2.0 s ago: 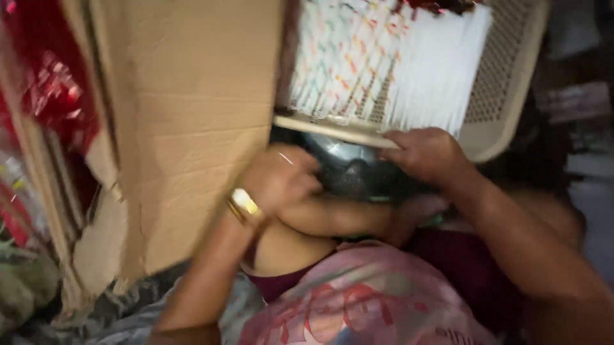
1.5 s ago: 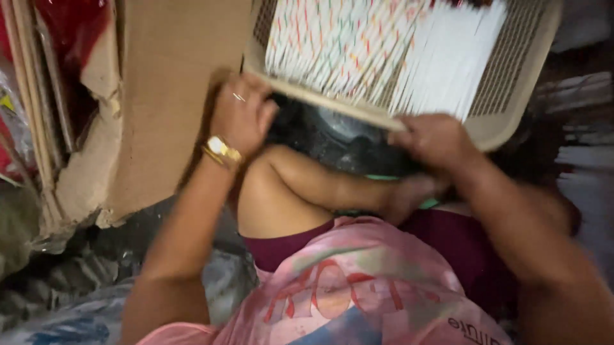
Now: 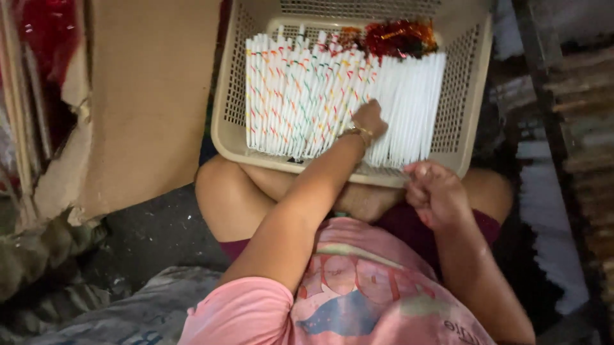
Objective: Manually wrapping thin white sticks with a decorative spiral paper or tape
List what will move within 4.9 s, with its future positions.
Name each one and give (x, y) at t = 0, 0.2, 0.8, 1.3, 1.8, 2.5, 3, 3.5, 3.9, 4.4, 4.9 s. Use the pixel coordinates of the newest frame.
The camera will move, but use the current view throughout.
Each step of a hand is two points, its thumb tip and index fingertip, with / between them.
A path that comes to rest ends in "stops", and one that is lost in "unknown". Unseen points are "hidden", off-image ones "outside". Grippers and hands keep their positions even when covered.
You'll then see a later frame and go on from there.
thin white candle stick: hidden (377, 108) (337, 153) (377, 159) (329, 166) (357, 181) (357, 189) (351, 178) (351, 186) (347, 165) (331, 149)
orange foil strip: hidden hidden hidden (452, 204) (388, 167) (397, 168) (381, 173) (376, 153) (377, 155) (360, 149) (330, 145)
left hand: (384, 128)/(376, 113) (384, 110)/(380, 102) (351, 162)/(359, 155) (373, 188)/(374, 185) (336, 150)/(351, 129) (367, 173)/(368, 150) (361, 171)/(368, 160) (361, 161)/(369, 139) (364, 162)/(373, 143) (347, 137)/(361, 126) (334, 124)/(333, 97)
right hand: (420, 170)/(408, 169) (446, 168)/(433, 168) (402, 172)/(409, 155) (365, 200)/(378, 166) (393, 169)/(393, 164) (377, 161)/(381, 158) (371, 170)/(375, 166) (387, 159)/(387, 158) (387, 156)/(383, 156) (371, 160)/(367, 163) (343, 196)/(342, 192)

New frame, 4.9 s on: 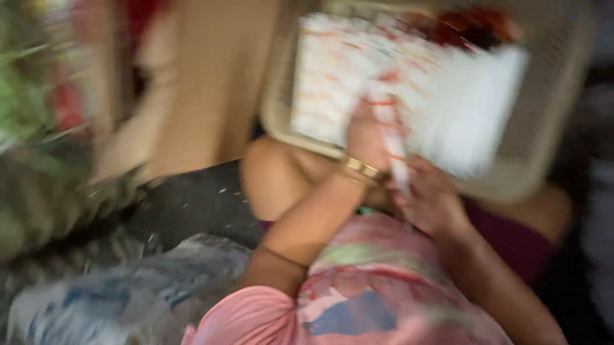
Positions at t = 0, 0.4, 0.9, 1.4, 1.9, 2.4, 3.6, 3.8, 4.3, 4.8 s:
thin white candle stick: (391, 139) (435, 123) (421, 94) (413, 102) (451, 116) (407, 123) (370, 136) (368, 138) (372, 147) (369, 145)
orange foil strip: (391, 134) (437, 101) (423, 102) (411, 102) (450, 115) (408, 127) (368, 134) (360, 133) (360, 141) (361, 141)
left hand: (401, 112)/(404, 84) (434, 147)/(433, 127) (423, 140)/(422, 120) (424, 151)/(426, 121) (416, 168)/(427, 139) (421, 174)/(428, 151) (414, 171)/(414, 151) (410, 168)/(404, 148) (410, 168)/(397, 149) (411, 169)/(396, 149)
right hand: (395, 189)/(394, 185) (434, 148)/(437, 153) (430, 155)/(430, 163) (431, 158)/(428, 157) (430, 157)/(435, 148) (434, 159)/(433, 162) (436, 178)/(438, 166) (435, 180)/(433, 172) (433, 176)/(433, 167) (432, 175)/(430, 167)

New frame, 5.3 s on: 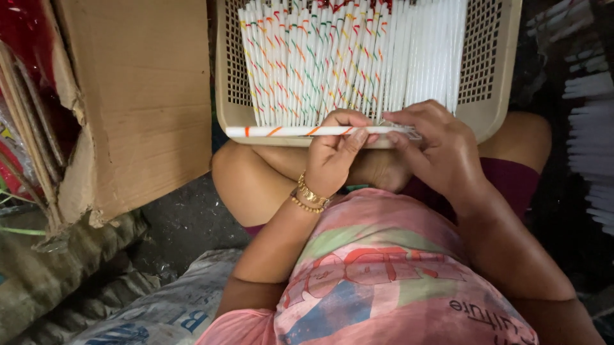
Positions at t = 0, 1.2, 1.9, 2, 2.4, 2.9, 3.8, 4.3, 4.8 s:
thin white candle stick: (317, 131) (278, 67) hidden hidden hidden hidden hidden hidden hidden
thin white candle stick: hidden hidden (391, 62) (387, 59) (405, 90) (382, 84) (298, 124) (385, 137) (386, 158)
orange foil strip: (315, 130) (278, 65) hidden hidden hidden hidden hidden hidden hidden
orange foil strip: hidden (478, 119) (490, 124) (489, 125) (451, 135) (425, 131) (432, 120) (421, 139) (432, 135)
left hand: (364, 132)/(361, 124) (310, 93)/(291, 69) (384, 103)/(379, 79) (382, 96)/(382, 87) (424, 125)/(431, 124) (412, 125)/(413, 117) (312, 136)/(362, 110) (388, 136)/(391, 107) (400, 142)/(402, 121)
right hand: (391, 131)/(386, 120) (525, 84)/(463, 75) (573, 95)/(494, 64) (571, 98)/(495, 63) (513, 140)/(459, 70) (452, 129)/(442, 89) (440, 124)/(439, 123) (406, 136)/(408, 132) (412, 130)/(416, 125)

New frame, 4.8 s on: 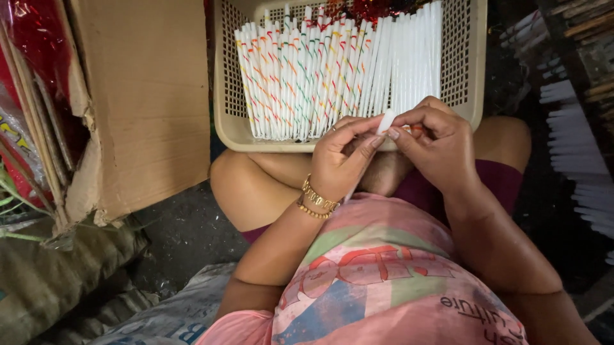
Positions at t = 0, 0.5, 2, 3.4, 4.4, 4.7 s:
thin white candle stick: (368, 153) (371, 160) (345, 142) (338, 88) (301, 100) (296, 104)
orange foil strip: (408, 130) (392, 139) (341, 103) (335, 80) (292, 94) (285, 99)
left hand: (379, 138)/(380, 118) (376, 139)/(380, 128) (331, 99)/(353, 81) (352, 120)/(345, 84) (371, 139)/(339, 91) (368, 139)/(327, 91)
right hand: (390, 128)/(393, 123) (389, 136)/(391, 127) (373, 139)/(371, 141) (371, 143)/(371, 143) (389, 135)/(389, 131) (383, 142)/(385, 134)

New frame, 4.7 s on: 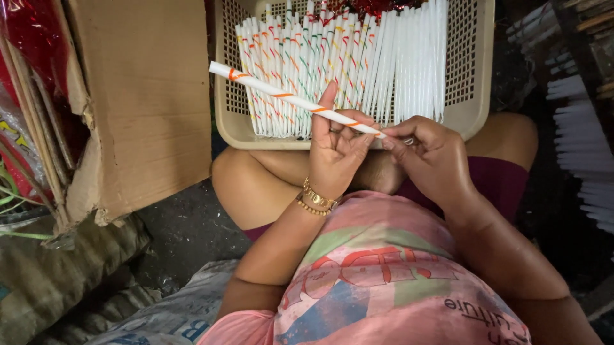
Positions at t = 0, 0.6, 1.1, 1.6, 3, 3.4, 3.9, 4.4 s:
orange foil strip: (287, 96) (293, 96) (292, 103) (301, 112) hidden hidden hidden hidden
red foil strip: hidden hidden hidden hidden outside (341, 64) (389, 198) (370, 180)
left hand: (372, 137)/(330, 88) (375, 141)/(333, 85) (369, 136)/(362, 102) (375, 134)/(372, 104) outside (340, 49)/(346, 55) (366, 201)/(370, 194) (304, 179)/(310, 171)
right hand: (387, 141)/(389, 132) (385, 143)/(385, 138) (392, 134)/(388, 138) (400, 128)/(399, 132) (502, 116)/(501, 115) (514, 124)/(500, 132) (406, 202)/(397, 207) (560, 181)/(550, 154)

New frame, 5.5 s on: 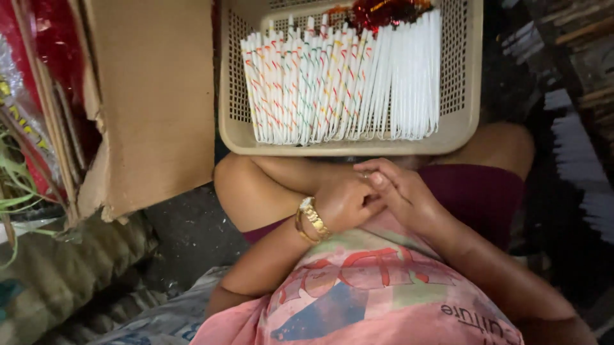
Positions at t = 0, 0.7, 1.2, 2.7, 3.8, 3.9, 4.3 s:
thin white candle stick: hidden (372, 80) (376, 81) (386, 161) (388, 163) (384, 158) (373, 167)
red foil strip: hidden (441, 136) (461, 123) (426, 142) (433, 147) (403, 148) (401, 135)
left hand: (383, 204)/(379, 204) (364, 110)/(363, 113) (372, 112)/(367, 95) (393, 151)/(396, 123) (400, 162)/(402, 129) (404, 161)/(403, 126) (394, 151)/(395, 121)
right hand: (375, 172)/(357, 165) (449, 144)/(452, 143) (471, 138)/(463, 140) (407, 132)/(407, 127) (404, 144)/(411, 139) (403, 145)/(412, 139) (410, 134)/(407, 132)

